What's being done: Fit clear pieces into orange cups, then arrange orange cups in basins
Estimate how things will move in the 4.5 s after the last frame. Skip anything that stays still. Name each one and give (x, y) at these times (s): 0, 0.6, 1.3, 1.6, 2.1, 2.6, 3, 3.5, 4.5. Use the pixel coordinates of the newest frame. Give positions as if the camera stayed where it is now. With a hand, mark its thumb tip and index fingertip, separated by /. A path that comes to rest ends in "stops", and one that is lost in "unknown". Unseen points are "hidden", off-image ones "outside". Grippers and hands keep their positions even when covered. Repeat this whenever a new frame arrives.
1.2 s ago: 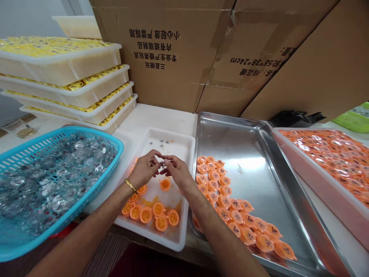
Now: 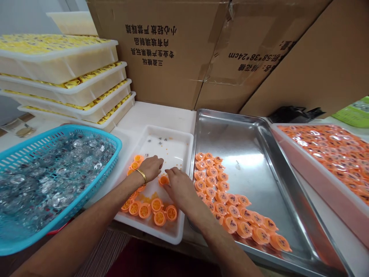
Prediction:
orange plastic cup: (164, 180) (168, 177) (171, 174) (172, 173) (171, 174) (170, 174) (183, 165) (189, 165) (182, 174)
small clear piece: hidden hidden (161, 165) (158, 166) (165, 167) (163, 167) (164, 185) hidden hidden
left hand: (158, 169)/(160, 168) (153, 175)/(156, 172) (159, 162)/(161, 161) (159, 163)/(162, 161) (167, 164)/(170, 162) (167, 161)/(169, 161) (167, 179)/(169, 181) unknown
right hand: (167, 182)/(165, 173) (170, 180)/(167, 172) (168, 176)/(169, 168) (170, 176)/(169, 164) (170, 176)/(170, 168) (173, 174)/(168, 168) (185, 166)/(182, 158) (192, 166)/(189, 158) (182, 172)/(178, 165)

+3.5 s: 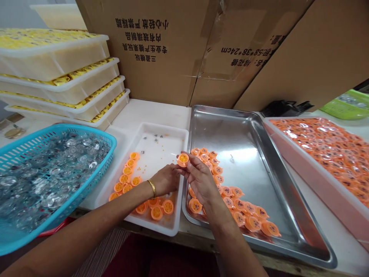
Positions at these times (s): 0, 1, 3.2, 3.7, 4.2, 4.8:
orange plastic cup: (183, 159) (176, 169) (176, 168) hidden hidden (162, 158)
right hand: (186, 161)/(184, 153) (177, 166)/(173, 161) (177, 167)/(176, 163) unknown

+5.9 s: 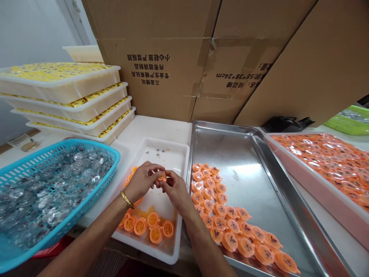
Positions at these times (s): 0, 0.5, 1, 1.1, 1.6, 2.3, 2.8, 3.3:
left hand: (163, 171)/(164, 171) (166, 174)/(163, 168) (165, 177)/(165, 176) (165, 177)/(165, 177) (164, 173)/(161, 174) (168, 175)/(165, 175) (166, 177)/(164, 178) (168, 173)/(164, 180)
right hand: (159, 180)/(159, 173) (159, 182)/(162, 169) (160, 182)/(160, 174) (159, 183)/(159, 176) (164, 174)/(162, 167) (166, 171)/(165, 167) (166, 172)/(164, 169) (174, 167)/(168, 166)

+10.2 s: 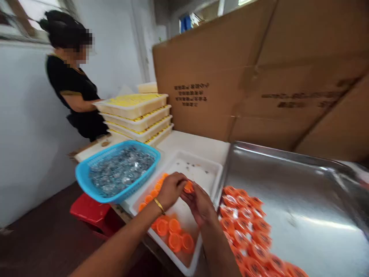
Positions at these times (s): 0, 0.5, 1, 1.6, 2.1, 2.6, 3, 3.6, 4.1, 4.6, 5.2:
orange plastic cup: (188, 187) (192, 188) (188, 190) (197, 187) (195, 186) (194, 186) (194, 187) (195, 186) (194, 186) (192, 187) (189, 189)
small clear piece: hidden hidden hidden hidden hidden hidden (186, 170) (184, 178) (184, 181) hidden hidden
left hand: (185, 182)/(190, 185) (191, 185)/(194, 186) (188, 185)/(190, 189) (175, 185)/(178, 184) (176, 174)/(176, 175) (178, 180)/(179, 176) (185, 173)/(184, 174) (186, 172)/(184, 175) (186, 184)/(187, 181) (186, 184)/(187, 188) (189, 187)/(191, 186)
right hand: (190, 181)/(188, 180) (193, 179)/(190, 182) (191, 179)/(186, 185) (203, 182)/(195, 183) (201, 183)/(195, 181) (200, 183)/(194, 180) (200, 182)/(194, 180) (200, 181)/(195, 179) (198, 180)/(194, 179) (196, 178)/(190, 180) (192, 181)/(187, 185)

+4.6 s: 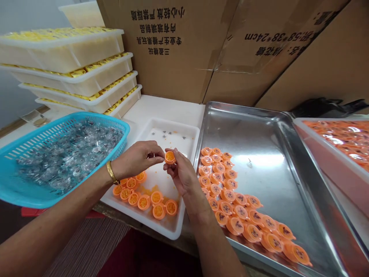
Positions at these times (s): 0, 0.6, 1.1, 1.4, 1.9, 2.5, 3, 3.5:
orange plastic cup: (170, 158) (167, 161) (167, 155) (170, 158) (179, 166) (246, 183) (242, 184) (242, 184)
left hand: (164, 157)/(164, 160) (167, 158)/(169, 157) (170, 157)/(166, 158) (170, 155)/(167, 150) (174, 164)/(169, 153) (154, 169)/(155, 166) (156, 147)/(159, 147) (179, 142)/(183, 143)
right hand: (174, 148)/(167, 150) (170, 152)/(165, 157) (168, 149)/(161, 153) (171, 149)/(165, 150) (182, 157)/(175, 158) (243, 177)/(240, 181) (210, 173)/(207, 166) (176, 212)/(171, 200)

